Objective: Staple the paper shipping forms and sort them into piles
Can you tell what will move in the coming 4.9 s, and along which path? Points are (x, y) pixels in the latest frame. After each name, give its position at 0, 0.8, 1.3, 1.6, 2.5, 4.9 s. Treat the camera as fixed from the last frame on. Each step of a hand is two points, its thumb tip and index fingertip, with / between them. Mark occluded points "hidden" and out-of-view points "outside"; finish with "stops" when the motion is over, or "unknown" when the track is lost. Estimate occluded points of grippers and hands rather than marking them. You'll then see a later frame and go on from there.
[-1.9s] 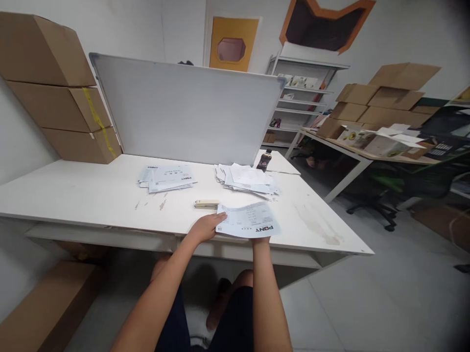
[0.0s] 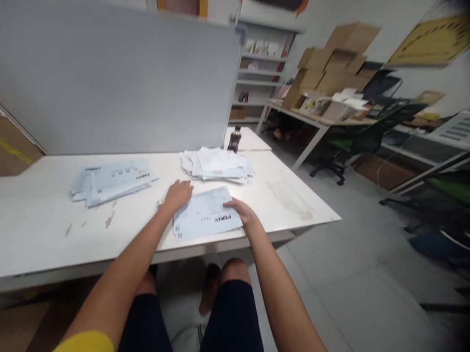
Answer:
beige stapler: (164, 201) (168, 208) (173, 211) (166, 217) (179, 212) (169, 210)
pale blue PONY form set: (206, 214) (214, 207) (207, 172) stops
PONY testing report set: (120, 182) (120, 182) (120, 182) (120, 182) (130, 189) (116, 190)
left hand: (192, 186)/(191, 183) (151, 204)/(153, 200) (159, 208)/(159, 204) (161, 212)/(160, 205) (166, 216)/(165, 206) (163, 210)/(161, 209)
right hand: (223, 206)/(217, 196) (233, 207)/(232, 192) (219, 164)/(229, 151) (139, 191)/(141, 178) (118, 199)/(124, 190) (114, 203)/(110, 201)

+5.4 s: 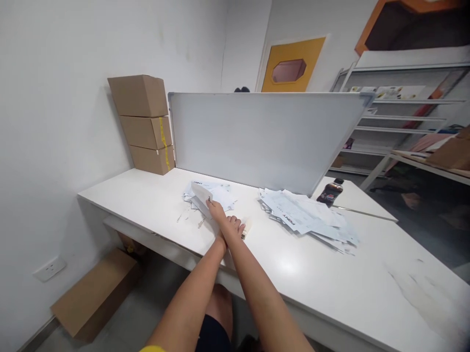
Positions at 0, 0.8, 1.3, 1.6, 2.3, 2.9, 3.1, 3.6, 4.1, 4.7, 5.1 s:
PONY testing report set: (228, 202) (270, 219) (282, 235) (284, 236) (284, 237) (280, 235) (278, 231) (281, 251) (277, 253) (285, 253) (295, 246)

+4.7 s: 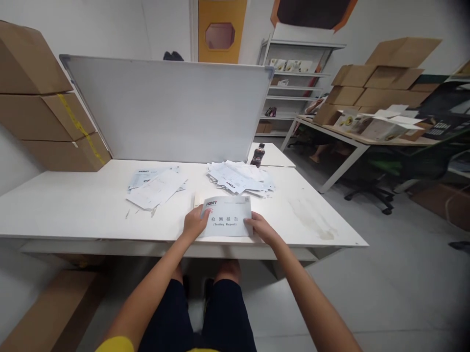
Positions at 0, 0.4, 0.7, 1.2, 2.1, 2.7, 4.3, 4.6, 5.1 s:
PONY testing report set: (226, 217) (233, 209) (233, 211) (231, 214) (255, 193) (242, 177) stops
white printed form set: (156, 189) (156, 189) (156, 189) (156, 189) (156, 189) (156, 192) (206, 239) (220, 211) (214, 212)
left hand: (205, 208)/(206, 206) (197, 206)/(201, 197) (199, 206)/(203, 201) (206, 206)/(212, 202) (170, 204)/(161, 192) (160, 203)/(161, 197) (193, 269)/(208, 268) (193, 238)/(183, 215) (198, 215)/(183, 197)
right hand: (246, 219)/(242, 214) (252, 214)/(249, 209) (252, 215)/(250, 209) (252, 217)/(249, 208) (269, 202)/(269, 198) (259, 201)/(267, 195) (231, 243)/(229, 233) (245, 218)/(245, 209) (234, 223)/(233, 213)

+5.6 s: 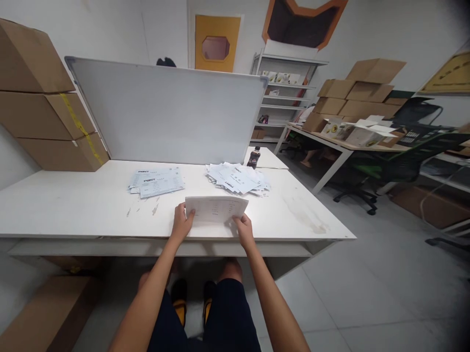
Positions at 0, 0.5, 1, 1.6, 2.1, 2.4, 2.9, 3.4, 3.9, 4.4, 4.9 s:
beige stapler: hidden (198, 208) (200, 204) (202, 203) (206, 203) (206, 201) (207, 205) (204, 205) stops
white printed form set: (215, 209) (225, 208) (229, 204) (225, 210) (225, 209) (228, 205) (235, 184) (231, 185) (230, 180) (240, 180) (240, 179)
left hand: (191, 211)/(189, 207) (200, 211)/(199, 200) (198, 207)/(196, 205) (200, 207)/(197, 203) (201, 210)/(212, 201) (200, 209)/(211, 198) (201, 211)/(210, 198) (203, 216)/(211, 201) (171, 202)/(169, 188) (164, 198)/(159, 188) (162, 193)/(160, 181)
right hand: (234, 217)/(231, 214) (249, 208)/(246, 203) (249, 207)/(252, 197) (246, 208)/(243, 205) (246, 208)/(244, 205) (250, 208)/(247, 203) (242, 192)/(258, 184) (234, 200)/(246, 196) (231, 193)/(242, 193) (242, 189)/(250, 192) unknown

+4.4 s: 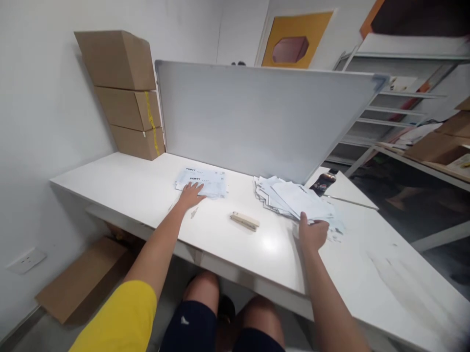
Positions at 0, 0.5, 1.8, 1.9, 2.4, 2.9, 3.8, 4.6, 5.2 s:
pale blue PONY table form set: (206, 184) (212, 180) (211, 197) (208, 198) (210, 198) (221, 214) (257, 239) (242, 237) (263, 223)
left hand: (204, 197)/(202, 185) (204, 192)/(204, 178) (206, 210)/(201, 215) (206, 209)/(200, 214) (206, 208)/(201, 213) (215, 225)/(212, 229) (231, 224)/(219, 201) (223, 221)/(219, 202) (229, 228)/(227, 225)

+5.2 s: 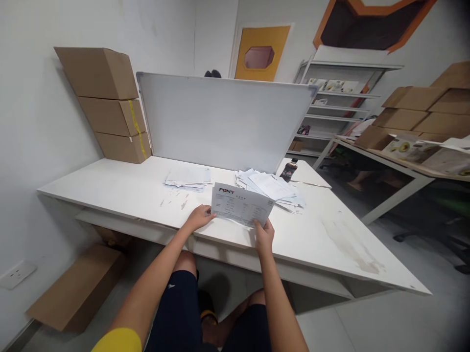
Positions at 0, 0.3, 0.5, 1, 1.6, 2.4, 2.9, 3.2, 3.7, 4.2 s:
beige stapler: (227, 205) (227, 205) (227, 205) (227, 205) (227, 205) (236, 202) (238, 203) (239, 200) stops
pale blue PONY table form set: (241, 205) (238, 208) (241, 208) (243, 210) (256, 212) (261, 222) (258, 223) stops
left hand: (214, 214)/(213, 212) (211, 214)/(210, 215) (212, 213)/(211, 217) (213, 212)/(210, 219) (211, 207)/(212, 215) (233, 205)/(235, 201) stops
right hand: (255, 219)/(255, 216) (256, 222)/(257, 218) (258, 223)/(259, 219) (258, 223)/(258, 218) (273, 228)/(274, 221) (283, 235)/(281, 229) (281, 234)/(277, 228) stops

